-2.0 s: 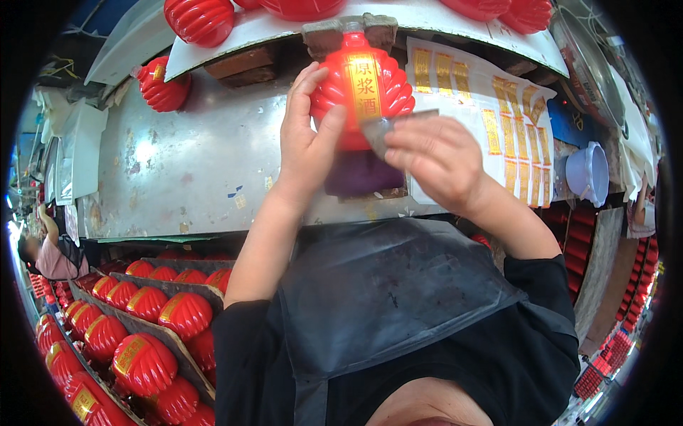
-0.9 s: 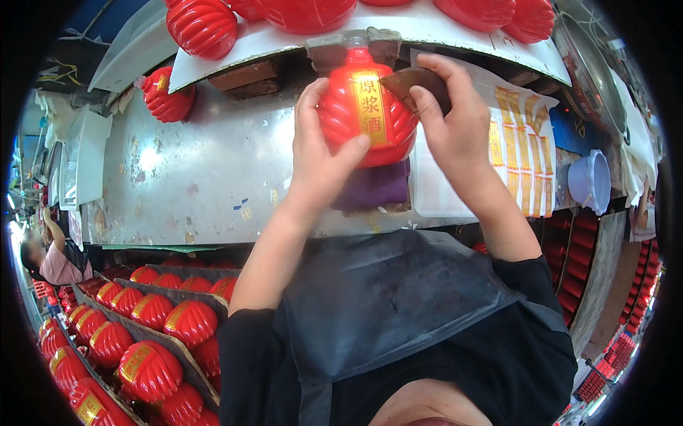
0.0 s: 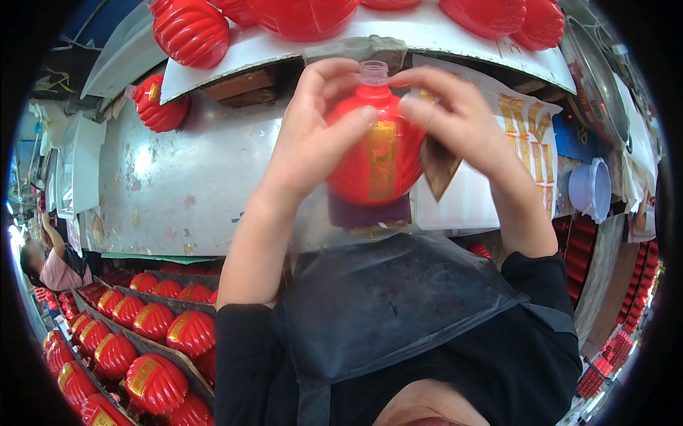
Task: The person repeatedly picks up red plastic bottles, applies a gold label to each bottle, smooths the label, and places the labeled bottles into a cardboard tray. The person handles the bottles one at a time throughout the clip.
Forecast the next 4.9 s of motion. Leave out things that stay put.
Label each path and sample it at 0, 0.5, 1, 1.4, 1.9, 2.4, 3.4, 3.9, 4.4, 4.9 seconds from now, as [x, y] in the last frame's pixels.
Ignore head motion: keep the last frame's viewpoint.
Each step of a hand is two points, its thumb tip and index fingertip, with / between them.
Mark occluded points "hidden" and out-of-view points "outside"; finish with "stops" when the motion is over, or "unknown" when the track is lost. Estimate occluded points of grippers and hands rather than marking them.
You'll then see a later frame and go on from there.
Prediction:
red ribbed plastic bottle: [374, 144] [368, 143] [373, 139] [371, 142] [374, 143] [364, 130] [360, 145] [289, 180] [133, 162] [141, 121]
red ribbed plastic bottle: [304, 13] [304, 13] [304, 13] [304, 13] [304, 13] [304, 13] [304, 13] [304, 13] [304, 13] outside
flat brown scraper: [440, 165] [428, 179] [434, 153] [379, 114] [390, 86] [394, 195] [402, 123] [294, 187] [422, 79] outside
left hand: [370, 111]/[353, 66] [385, 149]/[345, 69] [380, 118]/[355, 70] [334, 82]/[347, 69] [367, 100]/[344, 64] [345, 70]/[334, 56] [334, 92]/[331, 80] [232, 148]/[231, 130] [103, 145]/[99, 147] [120, 108]/[115, 108]
right hand: [405, 100]/[395, 84] [381, 128]/[381, 93] [389, 89]/[395, 97] [384, 109]/[377, 81] [391, 81]/[383, 56] [400, 212]/[396, 209] [398, 121]/[398, 95] [312, 177]/[298, 163] [412, 38]/[398, 42] outside

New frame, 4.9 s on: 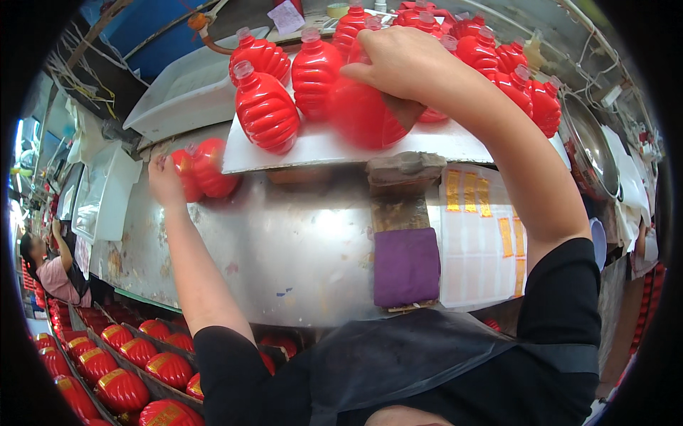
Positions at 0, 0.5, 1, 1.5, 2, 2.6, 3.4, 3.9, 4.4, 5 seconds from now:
red ribbed plastic bottle: [368, 106] [584, 123] [595, 152] [584, 148] [606, 146] [441, 255] [404, 223] stops
flat brown scraper: [403, 110] [627, 174] [598, 167] [590, 171] [613, 177] [496, 263] [502, 288] [504, 300] [485, 286] [452, 262]
gold label: [470, 192] [470, 192] [470, 192] [470, 192] [470, 192] [464, 224] [455, 260] [472, 268] [412, 215] [411, 222]
left hand: [166, 157]/[159, 153] [158, 167]/[149, 160] [275, 170]/[277, 153] [334, 202]/[334, 187] [387, 243]/[391, 223] [441, 282]/[460, 244] [399, 228]/[372, 188] [411, 235]/[374, 189] [414, 208]/[379, 166] [420, 252]/[378, 193]
right hand: [354, 69]/[375, 58] [632, 125]/[623, 125] [612, 152]/[613, 155] [592, 158]/[592, 160] [624, 152]/[624, 153] [467, 212]/[463, 207] [458, 306]/[459, 279] [484, 265]/[477, 270] [433, 259]/[422, 239] [426, 220]/[418, 191]

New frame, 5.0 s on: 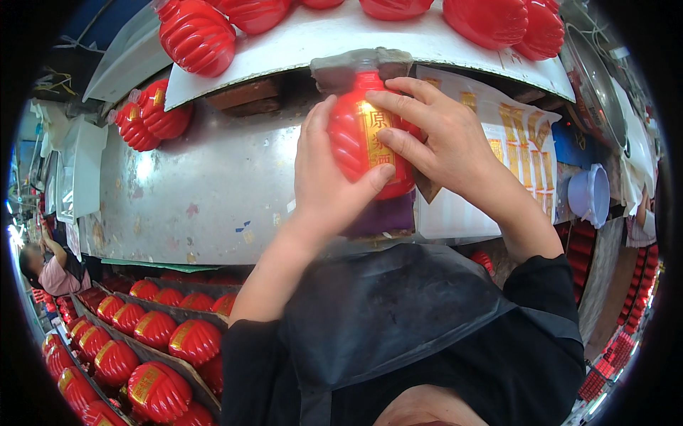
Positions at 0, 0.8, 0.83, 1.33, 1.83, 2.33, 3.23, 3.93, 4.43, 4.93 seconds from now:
flat brown scraper: [427, 183] [434, 205] [433, 206] [440, 200] [429, 204] [435, 201] [389, 199] [416, 180] [430, 181] [392, 98]
left hand: [388, 170]/[329, 101] [371, 144]/[342, 99] [373, 144]/[342, 99] [354, 136]/[340, 100] [369, 147]/[341, 101] [373, 150]/[342, 100] [354, 143]/[342, 101] [372, 133]/[364, 87] [377, 142]/[369, 91] [385, 149]/[364, 88]
right hand: [390, 130]/[378, 94] [400, 161]/[405, 92] [399, 161]/[405, 91] [400, 158]/[402, 91] [394, 158]/[402, 90] [403, 145]/[403, 92] [403, 218]/[392, 216] [395, 135]/[391, 96] [397, 140]/[385, 99] [392, 95]/[387, 71]

